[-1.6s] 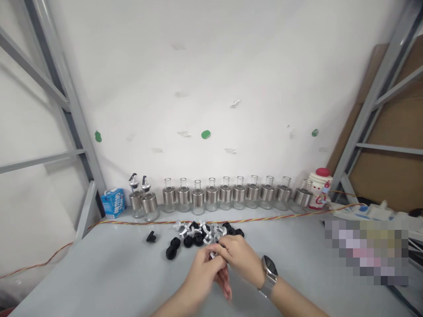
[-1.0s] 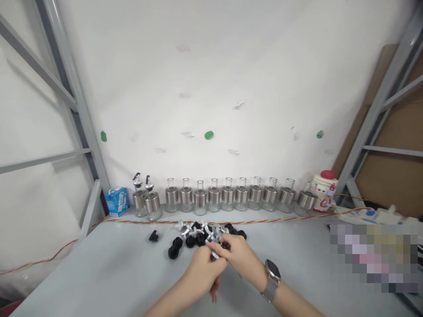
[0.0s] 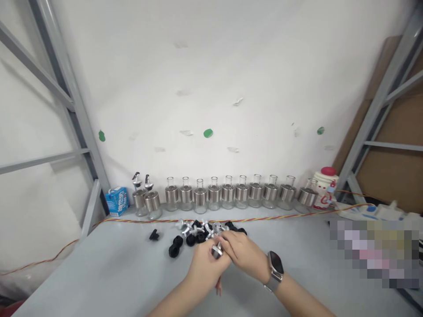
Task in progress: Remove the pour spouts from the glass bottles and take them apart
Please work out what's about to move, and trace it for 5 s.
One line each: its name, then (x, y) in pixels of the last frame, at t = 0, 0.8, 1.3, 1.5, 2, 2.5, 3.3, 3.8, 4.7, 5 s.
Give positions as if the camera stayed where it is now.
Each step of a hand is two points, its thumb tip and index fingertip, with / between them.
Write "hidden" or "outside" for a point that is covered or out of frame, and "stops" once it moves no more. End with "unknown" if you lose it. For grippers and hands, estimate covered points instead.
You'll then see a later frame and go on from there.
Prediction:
glass bottle with steel sleeve: (153, 203) (153, 203) (153, 203) (153, 203) (153, 203) (151, 202) (152, 201) (187, 220) (197, 226) (194, 223)
silver pour spout: (217, 251) (213, 256) (201, 257) (196, 258) (183, 260) (183, 260) (185, 257) (191, 259) stops
silver pour spout with black top: (148, 183) (148, 183) (148, 183) (148, 183) (148, 183) (148, 183) (147, 187) (216, 221) (223, 253) (223, 249)
small black spout top: hidden (271, 204) (232, 227) (230, 226) hidden hidden hidden hidden hidden hidden
left hand: (226, 252)/(226, 256) (225, 255)/(220, 262) (197, 229)/(195, 220) (201, 230)/(193, 212) (184, 215)/(176, 202) (157, 204)/(147, 199) (163, 202)/(150, 197) (183, 225)/(195, 209) (201, 228)/(211, 227) (199, 228)/(210, 225)
right hand: (220, 238)/(219, 245) (256, 203)/(249, 221) (228, 220)/(231, 232) (228, 221)/(229, 229) (229, 222)/(228, 229) (226, 227)/(225, 236) (193, 298)/(182, 283) (227, 219)/(225, 209) (220, 261)/(218, 258) (215, 253)/(217, 248)

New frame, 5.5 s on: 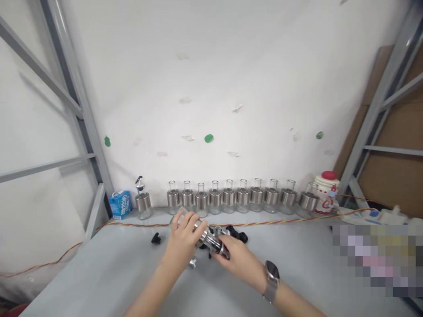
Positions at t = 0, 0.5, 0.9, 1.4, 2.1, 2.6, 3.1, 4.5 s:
right hand: (215, 253)/(215, 248) (213, 258)/(213, 261) (215, 252)/(212, 238) (212, 254)/(212, 256) (213, 257)/(212, 262) (219, 248)/(215, 235) (215, 252)/(214, 258) (217, 250)/(213, 234)

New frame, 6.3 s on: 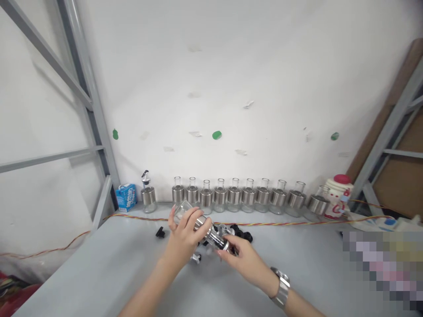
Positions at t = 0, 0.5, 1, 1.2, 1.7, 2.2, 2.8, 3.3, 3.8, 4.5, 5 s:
silver pour spout with black top: (228, 247) (227, 244) (224, 249) (223, 249) (223, 249) (233, 240) (227, 235) (230, 242) (227, 231) (223, 247) (230, 247)
left hand: (199, 225)/(210, 223) (194, 227)/(208, 219) (202, 227)/(212, 225) (204, 229)/(214, 229) (202, 226)/(213, 225) (204, 224)/(214, 220) (193, 230)/(207, 217) (200, 224)/(211, 218) (187, 229)/(200, 212) (205, 228)/(215, 228) (200, 227)/(213, 221)
right hand: (218, 250)/(219, 251) (220, 248)/(218, 235) (219, 251)/(217, 256) (218, 254)/(215, 257) (222, 253)/(218, 254) (223, 243)/(221, 233) (224, 242)/(219, 221) (221, 244)/(220, 231) (228, 237)/(226, 222) (220, 252)/(219, 249) (222, 250)/(224, 252)

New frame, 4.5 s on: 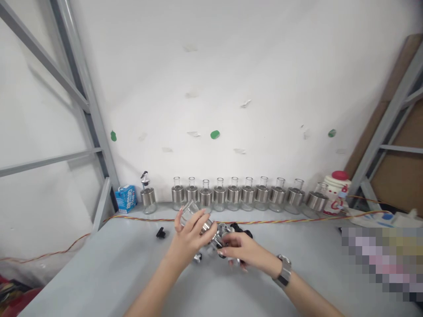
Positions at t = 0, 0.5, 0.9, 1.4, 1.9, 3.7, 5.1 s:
glass bottle with steel sleeve: (201, 223) (200, 223) (199, 223) (197, 225) (197, 224) (162, 205) (163, 196)
silver pour spout with black top: (223, 246) (230, 245) (228, 239) (226, 238) (225, 242) (228, 243) (234, 260)
left hand: (205, 227)/(215, 227) (200, 227)/(213, 221) (197, 228)/(211, 218) (192, 233)/(208, 220) (192, 231)/(208, 220) (172, 208)/(161, 199) (169, 211)/(166, 207)
right hand: (220, 251)/(219, 248) (223, 249)/(225, 251) (226, 240)/(225, 234) (229, 241)/(222, 229) (227, 246)/(223, 234) (226, 246)/(223, 237) (227, 257)/(228, 256)

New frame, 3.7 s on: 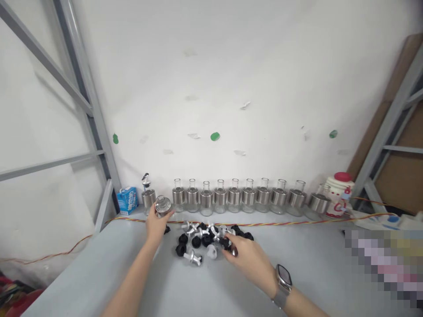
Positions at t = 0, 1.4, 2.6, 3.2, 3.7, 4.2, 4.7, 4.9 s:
glass bottle with steel sleeve: (163, 207) (164, 198) stops
silver pour spout with black top: (229, 246) (235, 263) (224, 237) (221, 234) (216, 235) (215, 234) (219, 240) (219, 241)
left hand: (173, 210)/(162, 201) (169, 213)/(167, 209) (221, 237)/(217, 244) (224, 241)/(223, 232) (217, 238)/(217, 229) (212, 240)/(219, 238) stops
right hand: (227, 248)/(223, 239) (227, 259)/(229, 258) (230, 223)/(220, 231) (228, 229)/(225, 232) (237, 219)/(229, 222) (233, 222)/(231, 234) (224, 238)/(228, 247) (223, 243)/(228, 250)

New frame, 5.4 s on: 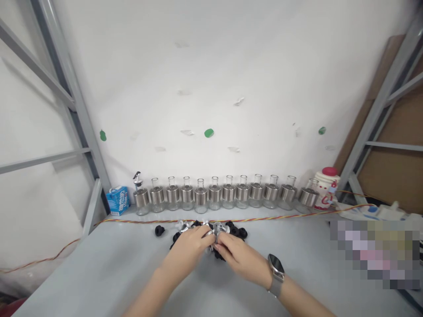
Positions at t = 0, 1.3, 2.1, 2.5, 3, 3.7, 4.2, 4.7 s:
silver pour spout with black top: (215, 238) (210, 252) (182, 223) (201, 231) (207, 235) (214, 246) (216, 250) (216, 251)
left hand: (205, 241)/(212, 247) (211, 243)/(214, 262) (186, 211)/(190, 232) (211, 237)/(209, 232) (213, 241)/(212, 240) (217, 247)/(216, 247) (221, 260)/(222, 258) (226, 257)/(226, 255)
right hand: (218, 244)/(221, 254) (220, 255)/(223, 252) (220, 244)/(223, 254) (226, 228)/(221, 215) (219, 240)/(213, 221) (217, 237)/(217, 244) (215, 245)/(219, 244) (220, 243)/(220, 243)

